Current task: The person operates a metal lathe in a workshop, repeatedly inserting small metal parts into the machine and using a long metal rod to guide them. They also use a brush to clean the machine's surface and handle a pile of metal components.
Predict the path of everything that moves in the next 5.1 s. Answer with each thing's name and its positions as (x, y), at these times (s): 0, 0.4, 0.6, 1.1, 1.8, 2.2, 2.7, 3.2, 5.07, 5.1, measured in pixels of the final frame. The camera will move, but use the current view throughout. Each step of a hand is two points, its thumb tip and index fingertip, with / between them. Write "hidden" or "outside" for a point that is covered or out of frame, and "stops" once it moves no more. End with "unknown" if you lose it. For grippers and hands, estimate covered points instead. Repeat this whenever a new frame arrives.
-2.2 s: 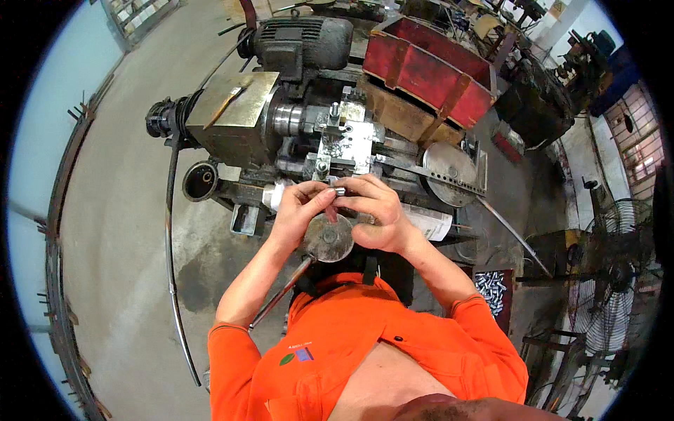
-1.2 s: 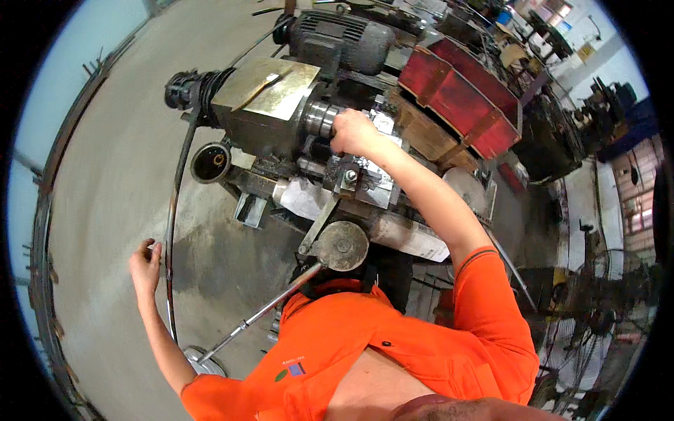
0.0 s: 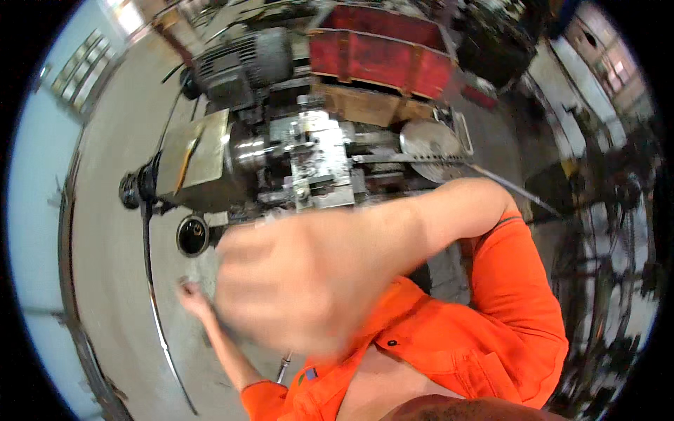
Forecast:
long bent metal clamping lever: (153, 300) (153, 300) (153, 300) (153, 300) (153, 300) (153, 300) (153, 300) (153, 300) (184, 283) (184, 280)
steel cross-slide lever with small disc: (284, 366) (284, 366) (284, 366) (284, 366) (325, 314) (314, 309) (307, 316) stops
steel feed lever with large disc: (514, 188) (514, 188) (514, 188) (513, 187) (482, 234) (488, 222) (513, 186) (548, 200) stops
small black switch handle: hidden (233, 247) (230, 259) (240, 254) (240, 254) (240, 254) (240, 254) (245, 252) stops
left hand: (191, 282)/(184, 280) (233, 261)/(228, 251) (233, 264)/(222, 256) (229, 300)/(224, 295) (320, 304)/(318, 298) (314, 309)/(313, 302) (289, 285)/(287, 279) (252, 249)/(248, 262) (190, 293)/(188, 294) (189, 293)/(186, 293)
right hand: (298, 323)/(288, 307) (363, 360)/(378, 342) (403, 281)/(397, 269) (520, 201)/(524, 187) (482, 267)/(484, 263) (496, 253)/(501, 247) (507, 196)/(520, 179) (462, 231)/(462, 218) (429, 84)/(424, 58) (438, 95)/(433, 69)

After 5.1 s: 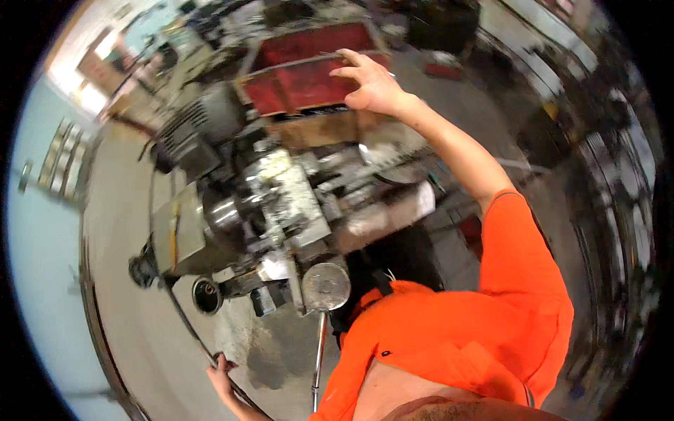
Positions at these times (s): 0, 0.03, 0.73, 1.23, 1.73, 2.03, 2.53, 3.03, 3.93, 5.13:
long bent metal clamping lever: (206, 350) (205, 349) (196, 334) (198, 349) (226, 380) (226, 380) (226, 380) (226, 380) (221, 365) (198, 373)
small cylindrical metal part: hidden hidden hidden (506, 211) (343, 229) (318, 247) (297, 249) (277, 264) (244, 204) (245, 210)
left hand: (220, 355)/(219, 356) (220, 356)/(218, 356) (205, 337)/(207, 335) (209, 347)/(209, 347) (302, 251)/(312, 248) (300, 256)/(323, 252) (298, 252)/(304, 261) (277, 289)/(274, 280) (226, 378)/(237, 375) (264, 312)/(252, 309)
right hand: (354, 95)/(338, 72) (366, 101)/(352, 78) (512, 218)/(513, 211) (507, 211)/(512, 209) (373, 247)/(349, 242) (341, 266)/(321, 263) (326, 272)/(304, 265) (304, 264)/(288, 265) (261, 218)/(258, 210) (366, 178)/(349, 166)

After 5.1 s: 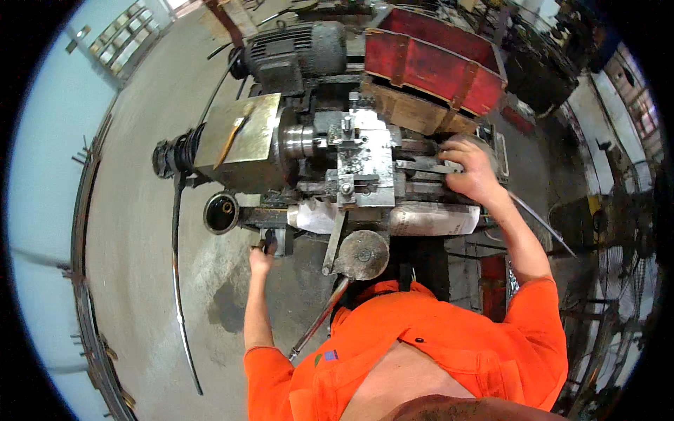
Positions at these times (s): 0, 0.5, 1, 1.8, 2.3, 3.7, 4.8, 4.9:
long bent metal clamping lever: (177, 284) (177, 284) (177, 284) (177, 284) (177, 284) (190, 274) (190, 245) (190, 244)
steel cross-slide lever with small disc: (320, 318) (320, 318) (322, 299) (319, 304) (316, 317) stops
steel feed lever with large disc: (544, 223) (538, 221) (502, 252) (532, 227) (544, 226) stops
lathe carriage with tool posts: (364, 160) (364, 160) (382, 160) (372, 158) stops
small cylindrical metal part: (321, 141) (321, 141) (321, 141) (321, 141) (321, 141) (306, 142) hidden hidden
left hand: (271, 248)/(260, 239) (257, 252)/(251, 243) (336, 302)/(334, 295) (328, 303)/(330, 296) (266, 239)/(253, 231) (195, 286)/(195, 298) (204, 260)/(206, 263) (204, 259)/(207, 262)
right hand: (455, 175)/(446, 157) (543, 231)/(545, 222) (501, 284)/(504, 281) (538, 237)/(543, 229) (502, 250)/(513, 232) (319, 162)/(319, 154) (565, 231)/(568, 222) (557, 261)/(558, 259)

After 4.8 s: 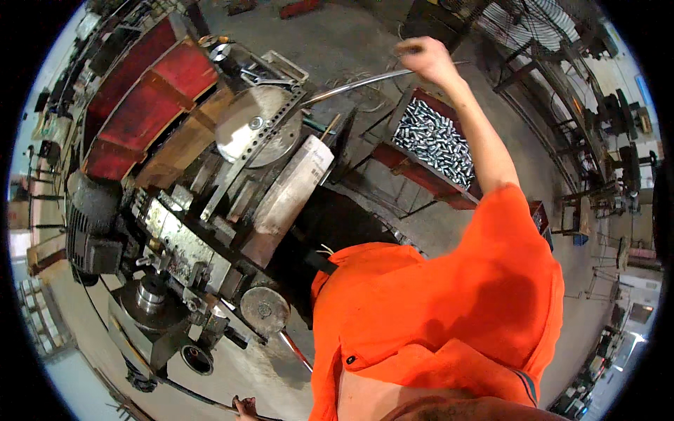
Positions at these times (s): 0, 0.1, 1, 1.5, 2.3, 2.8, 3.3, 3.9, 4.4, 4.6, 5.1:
long bent metal clamping lever: (214, 402) (214, 402) (220, 408) (231, 413) (228, 420) outside outside outside stops
steel feed lever with large disc: (374, 79) (374, 79) (374, 79) (374, 79) (374, 79) (374, 79) (374, 79) (374, 79) (386, 102) (383, 135) (370, 148)
lathe carriage with tool posts: (187, 242) (187, 242) (187, 242) (187, 242) (187, 242) (187, 242) (187, 242) (187, 242) (199, 232) (196, 242) (192, 242)
small cylindrical metal part: hidden hidden (414, 112) (411, 77) (158, 264) (152, 261) (157, 263) (160, 273) stops
left hand: (231, 397)/(235, 395) (230, 396)/(234, 394) (233, 403)/(234, 399) (237, 398)/(241, 396) (238, 396)/(241, 394) (271, 405)/(265, 411) outside (240, 339)/(232, 338) (274, 355)/(264, 349) (313, 341)/(304, 334) (306, 340)/(301, 332)
right hand: (405, 58)/(399, 46) (434, 84)/(434, 80) (412, 118)/(412, 115) (417, 86)/(408, 82) (173, 277)/(167, 269) (162, 278)/(157, 267) (169, 279)/(167, 271) (301, 116)/(288, 108) (404, 104)/(407, 99) (409, 151)/(408, 141) (401, 167)/(402, 158)

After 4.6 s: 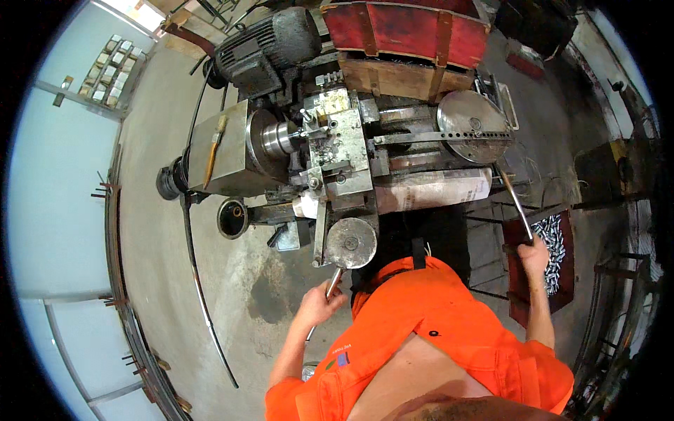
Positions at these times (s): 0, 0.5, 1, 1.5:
steel feed lever with large disc: (523, 219) (512, 218) (559, 164) (554, 172)
left hand: (341, 299)/(339, 287) (336, 292)/(339, 283) (344, 295)/(343, 287) (281, 238)/(268, 234)
right hand: (526, 246)/(531, 239) (515, 250)/(519, 245) (556, 166)/(565, 153) (504, 218)/(508, 200)

